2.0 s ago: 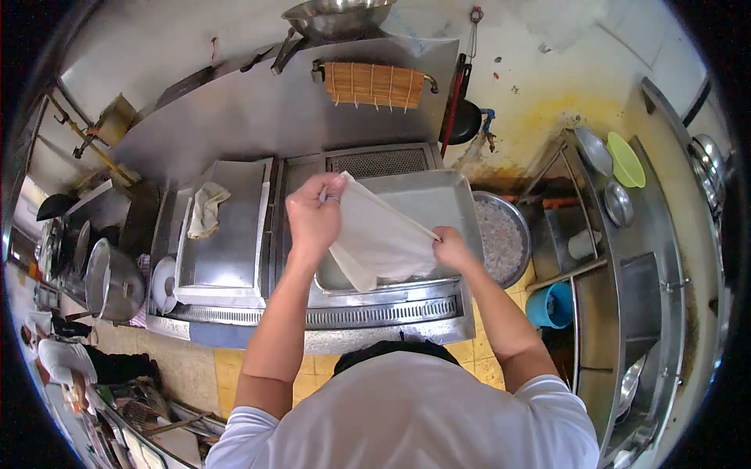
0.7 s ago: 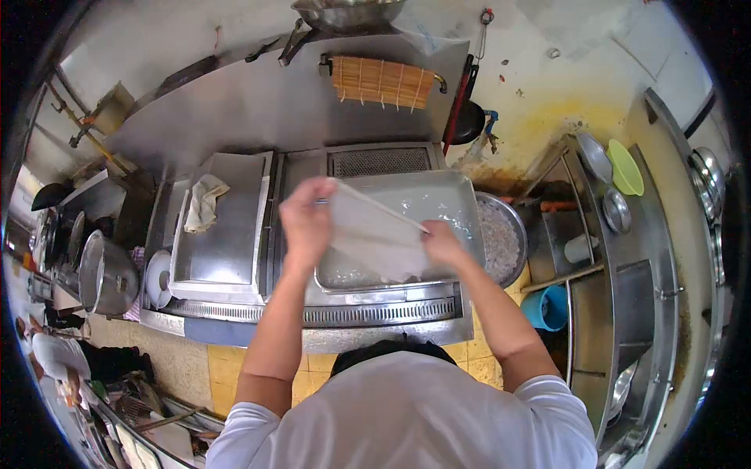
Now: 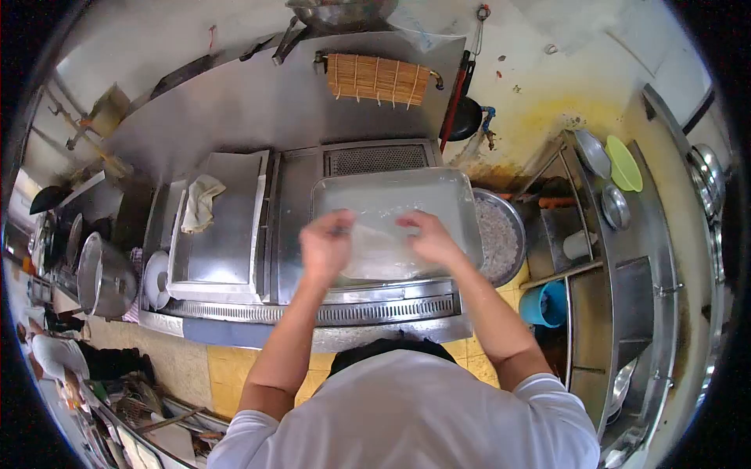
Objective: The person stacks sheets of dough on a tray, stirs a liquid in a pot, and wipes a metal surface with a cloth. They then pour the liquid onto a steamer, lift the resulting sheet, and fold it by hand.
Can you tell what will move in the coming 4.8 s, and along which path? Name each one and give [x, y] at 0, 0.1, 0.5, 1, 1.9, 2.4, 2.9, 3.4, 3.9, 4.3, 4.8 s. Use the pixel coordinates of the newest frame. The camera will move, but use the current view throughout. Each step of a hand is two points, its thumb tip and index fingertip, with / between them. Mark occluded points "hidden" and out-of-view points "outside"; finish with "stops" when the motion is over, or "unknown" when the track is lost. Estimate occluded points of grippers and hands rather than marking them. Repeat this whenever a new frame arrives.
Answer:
white steaming cloth: [375, 252] [387, 265] [386, 256] [377, 242] [386, 252] [428, 223] [405, 230] [398, 208] [389, 220] [369, 227] [369, 227]
left hand: [341, 228]/[347, 216] [368, 230]/[375, 220] [345, 252]/[340, 253] [357, 191]/[357, 186] [379, 199]/[379, 208] [363, 243]/[352, 251] [255, 213]/[255, 221] [355, 198]/[350, 180] [338, 269]/[338, 262] [352, 299]/[347, 299] [319, 378]/[307, 374]
right hand: [408, 231]/[399, 222] [383, 236]/[372, 225] [430, 251]/[427, 247] [402, 236]/[394, 230] [383, 208]/[386, 208] [510, 134]/[510, 139] [564, 188]/[560, 191] [452, 194]/[450, 177] [452, 267]/[456, 261] [378, 301]/[380, 289] [329, 366]/[315, 356]

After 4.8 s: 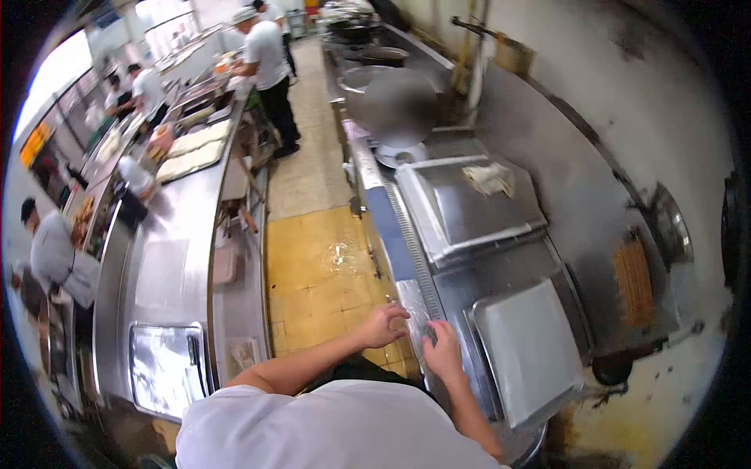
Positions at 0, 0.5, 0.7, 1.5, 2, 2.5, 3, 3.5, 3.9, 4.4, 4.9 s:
left hand: [406, 332]/[407, 320] [286, 278]/[283, 275] [247, 270]/[243, 268] [199, 242]/[196, 245] [157, 281]/[157, 285] [133, 297]/[132, 303] [135, 292]/[134, 297] stops
right hand: [426, 338]/[431, 325] [310, 276]/[313, 261] [268, 260]/[269, 248] [210, 216]/[207, 215] [172, 227]/[172, 226] [144, 250]/[143, 250] [136, 253]/[136, 253] [125, 264]/[126, 265] [137, 273]/[139, 276] [145, 247]/[145, 248] [140, 240]/[141, 239]

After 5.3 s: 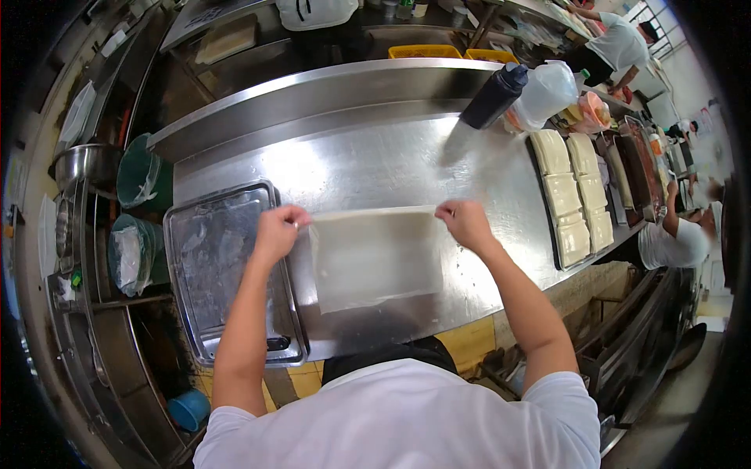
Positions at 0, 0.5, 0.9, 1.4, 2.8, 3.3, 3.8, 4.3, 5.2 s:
translucent rice dough sheet: [377, 252] [373, 255] [372, 255] [378, 252] [378, 255] [381, 273] [383, 293] stops
left hand: [306, 219]/[303, 221] [313, 261]/[314, 254] [306, 252]/[304, 246] [321, 222]/[317, 217] [325, 230]/[320, 227] [318, 268]/[315, 261] [319, 331]/[320, 321] [303, 301]/[299, 294] [329, 295]/[323, 299]
right hand: [439, 213]/[440, 212] [392, 243]/[398, 217] [380, 240]/[397, 213] [337, 247]/[350, 217] [434, 221]/[432, 220] [454, 254]/[454, 251] [448, 318]/[445, 312] [332, 288]/[330, 278] [389, 330]/[390, 318]

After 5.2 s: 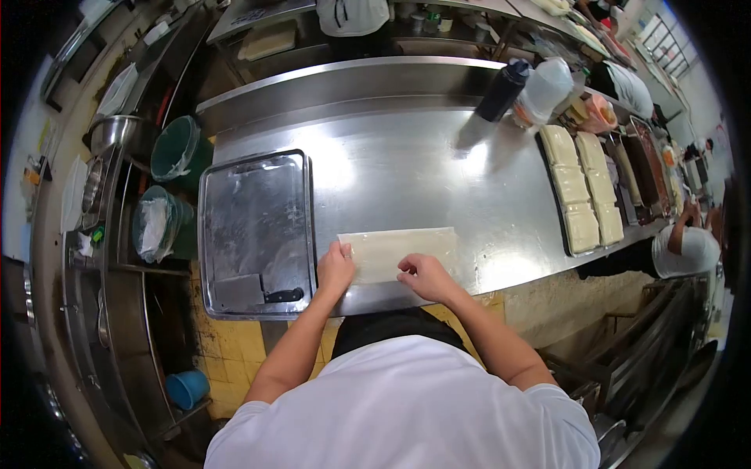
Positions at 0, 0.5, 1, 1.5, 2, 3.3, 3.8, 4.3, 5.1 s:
translucent rice dough sheet: [397, 253] [438, 258] [407, 242] [184, 273] [224, 244] [262, 241] [255, 240] [236, 239] [243, 238]
left hand: [347, 245]/[341, 251] [400, 229]/[389, 233] [389, 191]/[377, 197] [173, 209]/[169, 213] [268, 222]/[266, 218] [228, 238]/[224, 243] [215, 231]/[214, 233] [197, 231]/[197, 234] [206, 246]/[196, 236]
right hand: [400, 277]/[402, 268] [445, 307]/[447, 299] [427, 296]/[429, 288] [258, 264]/[263, 254] [279, 208]/[262, 223] [297, 228]/[294, 225] [290, 225]/[287, 220] [270, 225]/[266, 218] [294, 225]/[304, 208]

